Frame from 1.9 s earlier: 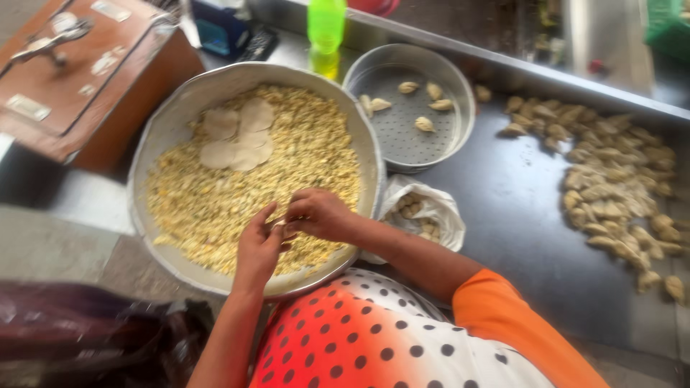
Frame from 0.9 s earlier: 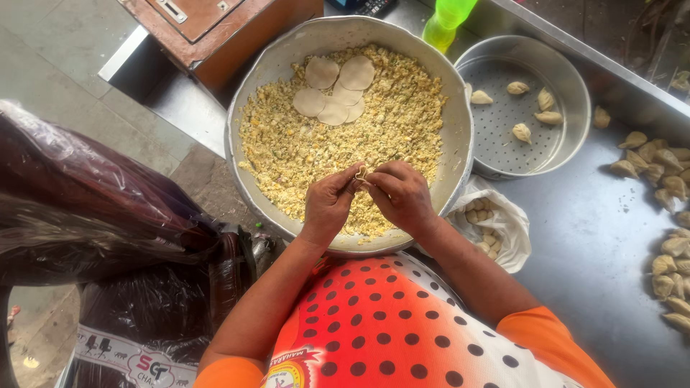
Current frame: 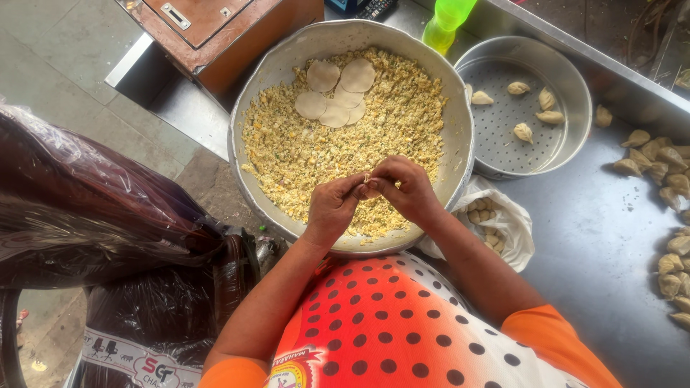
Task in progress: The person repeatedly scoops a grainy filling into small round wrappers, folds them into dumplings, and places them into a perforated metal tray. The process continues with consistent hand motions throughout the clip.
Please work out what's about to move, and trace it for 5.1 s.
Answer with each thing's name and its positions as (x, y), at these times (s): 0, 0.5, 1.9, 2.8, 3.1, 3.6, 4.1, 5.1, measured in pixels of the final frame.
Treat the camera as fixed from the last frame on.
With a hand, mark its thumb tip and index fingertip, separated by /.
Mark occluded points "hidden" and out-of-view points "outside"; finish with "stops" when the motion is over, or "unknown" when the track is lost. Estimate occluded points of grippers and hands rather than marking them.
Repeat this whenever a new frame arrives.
pleated dumpling: (368, 184) (364, 191) (362, 194) (530, 111) stops
left hand: (366, 187)/(370, 174) (363, 187)/(366, 176) (357, 193)/(357, 175) (353, 182)/(356, 175) (362, 180)/(365, 179) (370, 181)/(371, 183) (376, 183)/(377, 182) (380, 184)/(380, 182)
right hand: (370, 182)/(372, 179) (377, 190)/(365, 183) (371, 205)/(377, 182) (373, 153)/(370, 137) (382, 82)/(379, 76) (361, 71)/(365, 67) (357, 77)/(357, 74) (356, 49)/(361, 51)

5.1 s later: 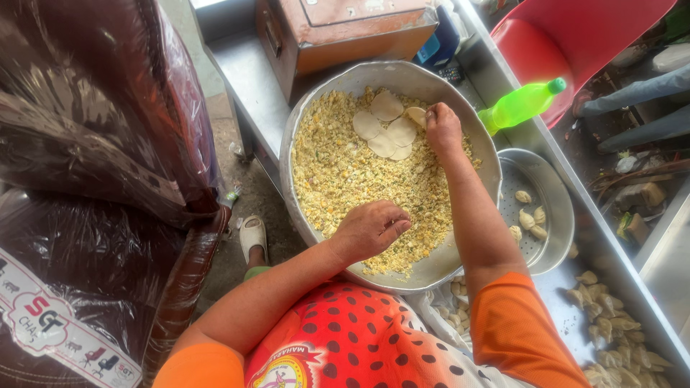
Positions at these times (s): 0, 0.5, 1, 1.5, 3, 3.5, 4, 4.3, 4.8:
dumpling dough wrapper: (418, 116) (407, 172) (392, 204) (375, 200) (368, 208) (354, 199) stops
left hand: (409, 225)/(405, 223) (356, 172)/(365, 164) (379, 204)/(383, 206) (361, 195)/(370, 199) (369, 200)/(375, 194) (350, 191)/(355, 180) (350, 194)/(355, 183) (355, 195)/(360, 184) (355, 196)/(358, 184)
right hand: (426, 101)/(427, 104) (425, 157)/(421, 157) (407, 193)/(402, 189) (361, 238)/(383, 195) (394, 238)/(399, 231) (414, 231)/(412, 214) (413, 248)/(412, 254) (419, 251)/(415, 248) (402, 257)/(400, 256)

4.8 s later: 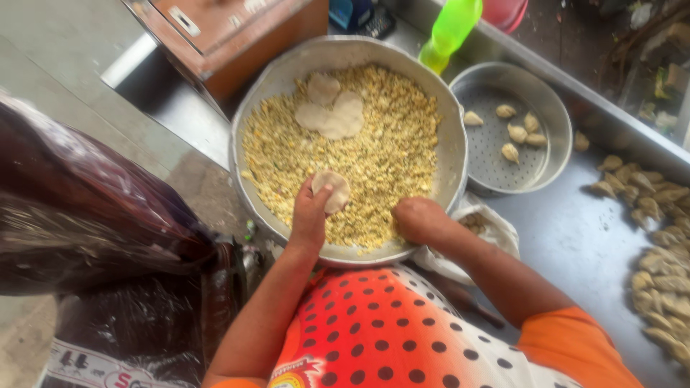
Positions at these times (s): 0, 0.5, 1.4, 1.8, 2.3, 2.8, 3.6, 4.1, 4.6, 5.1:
dumpling dough wrapper: (330, 191) (332, 190) (346, 200) (347, 199) (347, 203) (346, 199) (343, 204) (348, 206) (350, 205) (343, 197)
left hand: (328, 186)/(329, 173) (328, 182)/(333, 174) (321, 176)/(348, 179) (330, 181)/(349, 182) (334, 184)/(350, 185) (330, 184)/(347, 181) (329, 183)/(349, 187) (335, 187)/(354, 187) (335, 188)/(354, 189) (342, 194)/(346, 183)
right hand: (403, 223)/(402, 222) (401, 219)/(405, 222) (350, 201)/(348, 194) (358, 194)/(353, 189) (358, 203)/(352, 197) (387, 186)/(384, 181) (346, 207)/(344, 193) (347, 208)/(348, 194) (357, 206)/(354, 199) (373, 200)/(368, 188)

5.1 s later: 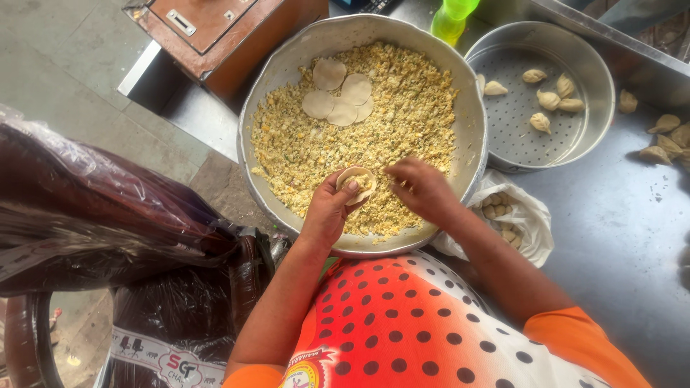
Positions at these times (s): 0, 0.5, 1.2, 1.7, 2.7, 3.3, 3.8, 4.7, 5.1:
left hand: (354, 182)/(359, 171) (354, 181)/(360, 175) (364, 188)/(367, 180) (361, 185)/(369, 174) (358, 184)/(364, 175) (365, 188)/(371, 179) (357, 185)/(364, 172) (357, 191)/(368, 177) (354, 184)/(356, 163)
right hand: (387, 187)/(382, 175) (373, 196)/(370, 182) (374, 194)/(373, 180) (377, 184)/(378, 181) (376, 199)/(369, 186) (373, 191)/(374, 185) (370, 201)/(365, 187) (362, 195)/(368, 194) (365, 190)/(369, 189)

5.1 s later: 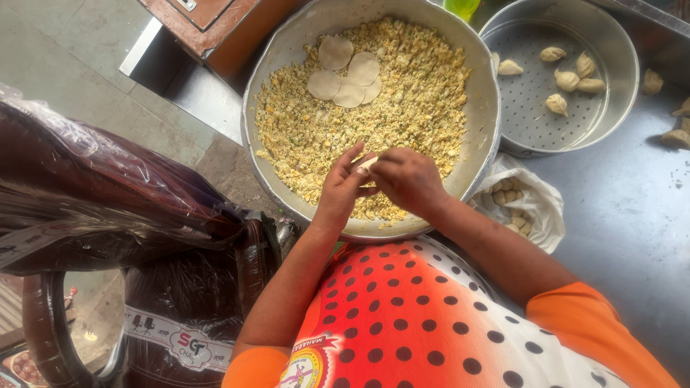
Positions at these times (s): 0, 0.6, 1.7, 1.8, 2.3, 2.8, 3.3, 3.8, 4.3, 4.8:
dumpling dough wrapper: (368, 167) (379, 166) (376, 174) (376, 176) (379, 179) (382, 171) (385, 186) (431, 148) (565, 130) (565, 130)
left hand: (360, 168)/(363, 146) (374, 173)/(381, 154) (380, 175)/(385, 159) (380, 175)/(385, 160) (371, 170)/(379, 165) (371, 172)/(379, 154) (378, 183)/(380, 178) (380, 185)/(377, 160) (386, 176)/(383, 168) (393, 175)/(394, 168)
right hand: (371, 174)/(376, 173) (387, 163)/(387, 157) (381, 174)/(383, 168) (381, 177)/(381, 169) (379, 189)/(378, 166) (386, 182)/(386, 160) (384, 198)/(384, 172) (427, 155)/(434, 143) (416, 109)/(417, 96) (334, 90)/(338, 88)

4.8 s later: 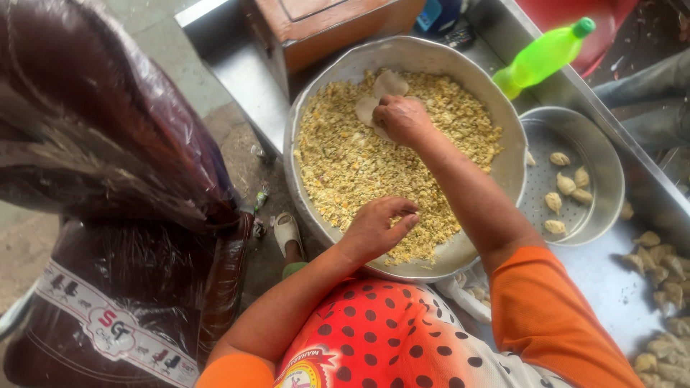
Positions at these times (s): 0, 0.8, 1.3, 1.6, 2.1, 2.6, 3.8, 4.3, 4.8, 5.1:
round dough wrapper: (369, 110) (369, 110) (366, 101) (376, 82) (402, 181) (396, 212) (416, 222) (407, 199) (392, 194) (376, 181)
left hand: (416, 218)/(416, 212) (422, 222)/(422, 214) (422, 221)/(422, 214) (421, 216)/(421, 207) (396, 188)/(404, 176) (385, 201)/(394, 197) (403, 212)/(417, 208) (407, 194)/(418, 197) (390, 187)/(396, 179) (377, 183)/(377, 166)
right hand: (373, 119)/(377, 119) (375, 120)/(375, 120) (375, 96)/(379, 98) (380, 72)/(384, 72) (428, 181)/(424, 181) (371, 240)/(398, 191) (447, 212)/(440, 206) (435, 226)/(438, 223) (457, 224)/(458, 211) (440, 218)/(432, 204)

